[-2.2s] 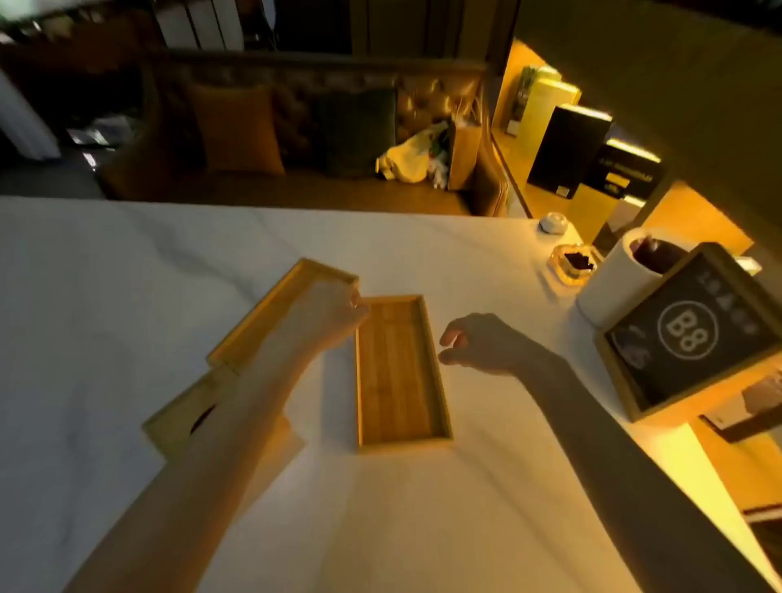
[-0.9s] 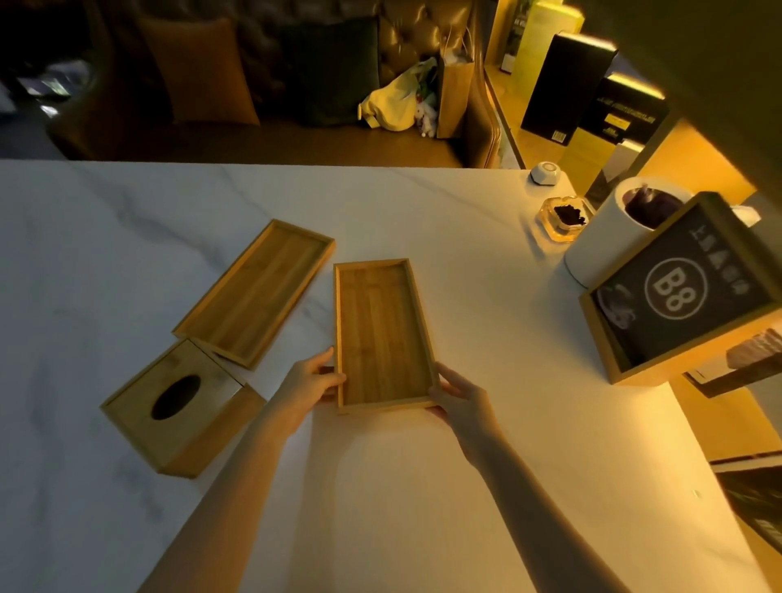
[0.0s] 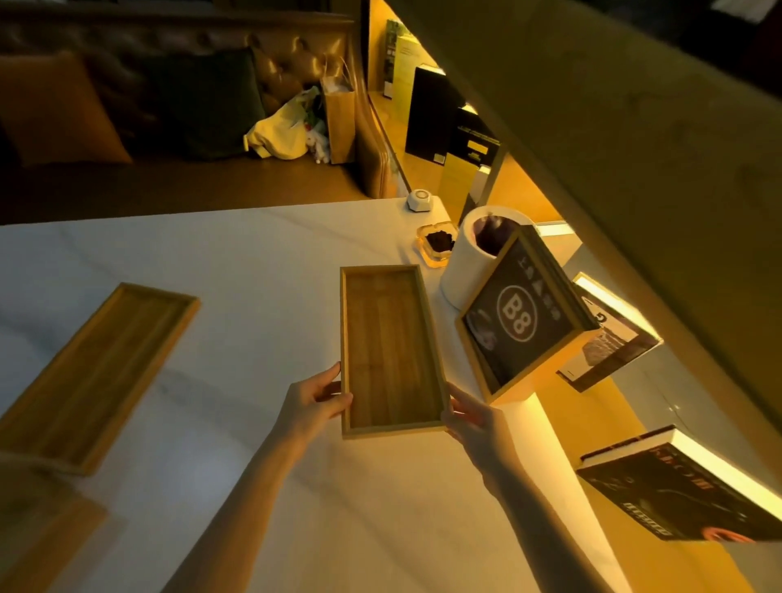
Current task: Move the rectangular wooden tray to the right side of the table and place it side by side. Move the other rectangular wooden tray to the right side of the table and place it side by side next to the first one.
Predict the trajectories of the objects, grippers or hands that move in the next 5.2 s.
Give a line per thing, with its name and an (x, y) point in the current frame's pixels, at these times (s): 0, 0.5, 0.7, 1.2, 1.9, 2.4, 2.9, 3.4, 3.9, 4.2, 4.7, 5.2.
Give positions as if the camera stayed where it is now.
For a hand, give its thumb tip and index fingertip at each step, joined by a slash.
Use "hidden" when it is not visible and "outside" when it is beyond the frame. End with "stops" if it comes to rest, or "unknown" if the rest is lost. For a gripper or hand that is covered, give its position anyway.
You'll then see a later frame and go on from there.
rectangular wooden tray: (389, 347) (412, 340) (411, 339) (417, 340) (417, 340) (419, 339) stops
rectangular wooden tray: (100, 370) (100, 370) (100, 370) (100, 370) (100, 370) (100, 370) (100, 370) (100, 370) (100, 370) (100, 370) (100, 370) (122, 371)
left hand: (350, 395)/(341, 363) (380, 379)/(371, 351) (379, 374)/(371, 350) (387, 380)/(378, 355) (399, 411)/(388, 380) (399, 424)/(391, 387) (405, 427)/(398, 391) (407, 425)/(398, 389) (374, 390)/(369, 401) (259, 381)/(257, 399) (0, 385)/(6, 366) (11, 409)/(23, 388)
right hand: (444, 407)/(437, 382) (463, 393)/(461, 372) (460, 391)/(459, 372) (471, 394)/(469, 377) (441, 448)/(448, 409) (457, 430)/(460, 411) (462, 431)/(467, 413) (464, 426)/(466, 414) (435, 398)/(439, 400) (352, 360)/(361, 363) (126, 390)/(140, 384) (94, 442)/(129, 407)

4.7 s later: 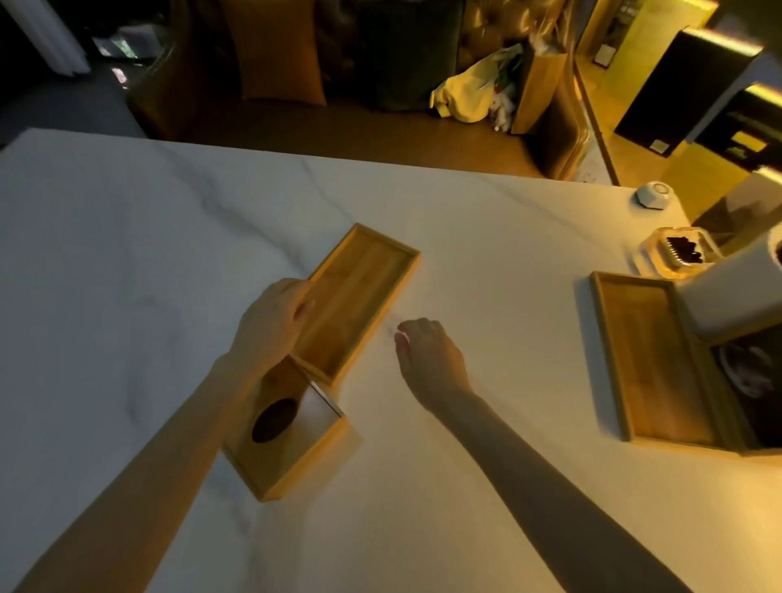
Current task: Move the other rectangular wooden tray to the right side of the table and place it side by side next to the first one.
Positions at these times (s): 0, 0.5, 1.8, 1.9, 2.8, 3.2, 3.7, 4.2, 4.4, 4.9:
rectangular wooden tray: (349, 301) (347, 303) (481, 307) (501, 314) (547, 340) (542, 337) (540, 338) (548, 337) (549, 338) (556, 343)
left hand: (310, 298)/(309, 282) (283, 315)/(286, 298) (434, 351)/(436, 326) (456, 359)/(452, 334) (514, 378)/(501, 354) (508, 373)/(496, 350) (504, 377)/(493, 354) (525, 420)/(496, 386) (533, 424)/(499, 384) (544, 437)/(514, 397)
right hand: (401, 331)/(401, 328) (344, 363)/(363, 340) (534, 388)/(523, 367) (557, 398)/(544, 375) (599, 411)/(588, 401) (591, 404)/(583, 392) (593, 402)/(586, 397) (566, 455)/(575, 424) (578, 451)/(580, 433) (587, 473)/(596, 436)

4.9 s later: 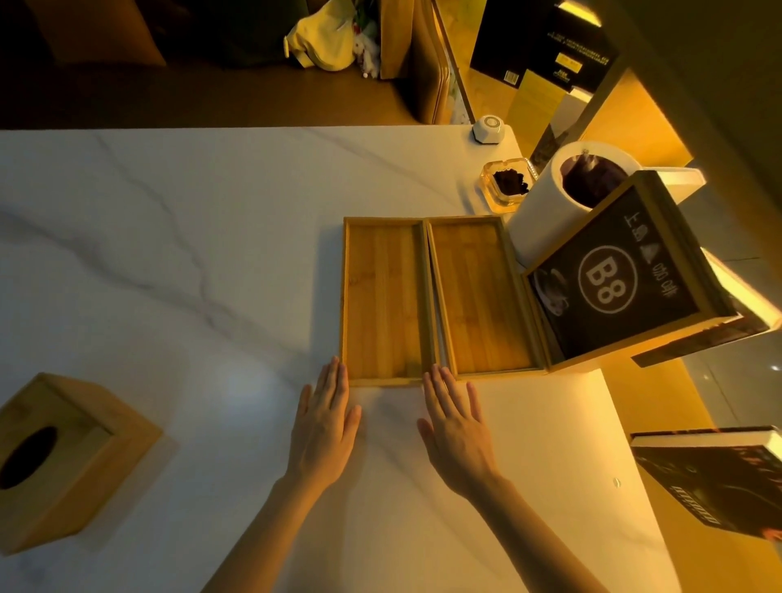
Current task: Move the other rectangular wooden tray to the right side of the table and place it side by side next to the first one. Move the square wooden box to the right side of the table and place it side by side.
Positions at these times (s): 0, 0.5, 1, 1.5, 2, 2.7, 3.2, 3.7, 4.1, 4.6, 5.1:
square wooden tissue box: (55, 462) (55, 462) (55, 462) (55, 462) (55, 462) (55, 462) (56, 449) (98, 418) (225, 380) (438, 403) (534, 445)
left hand: (360, 398)/(342, 363) (372, 405)/(351, 366) (370, 403)/(352, 367) (371, 406)/(354, 367) (373, 421)/(354, 375) (24, 433)/(50, 429) (1, 462)/outside (11, 441)/(19, 438) (150, 398)/(151, 387) (399, 427)/(382, 413) (502, 465)/(468, 437)
right hand: (416, 420)/(428, 381) (426, 420)/(437, 379) (427, 424)/(438, 381) (427, 406)/(437, 365) (429, 417)/(441, 372) (156, 409)/(172, 407) (72, 474)/(135, 413) (106, 431)/(146, 414) (255, 401)/(282, 379) (493, 424)/(498, 393) (596, 469)/(594, 435)

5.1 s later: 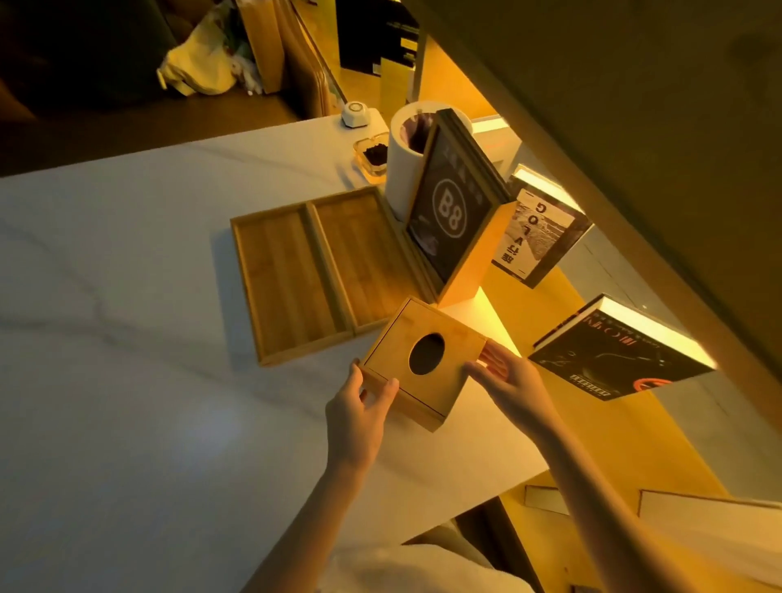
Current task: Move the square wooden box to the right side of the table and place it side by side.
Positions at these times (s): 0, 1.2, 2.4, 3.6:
square wooden tissue box: (424, 361) (447, 361) (446, 361) (480, 322)
left hand: (389, 379)/(365, 369) (464, 402)/(407, 355) (439, 409)/(405, 341) (473, 361)/(443, 301)
right hand: (463, 358)/(465, 336) (484, 370)/(498, 327) (445, 402)/(470, 362) (487, 360)/(506, 325)

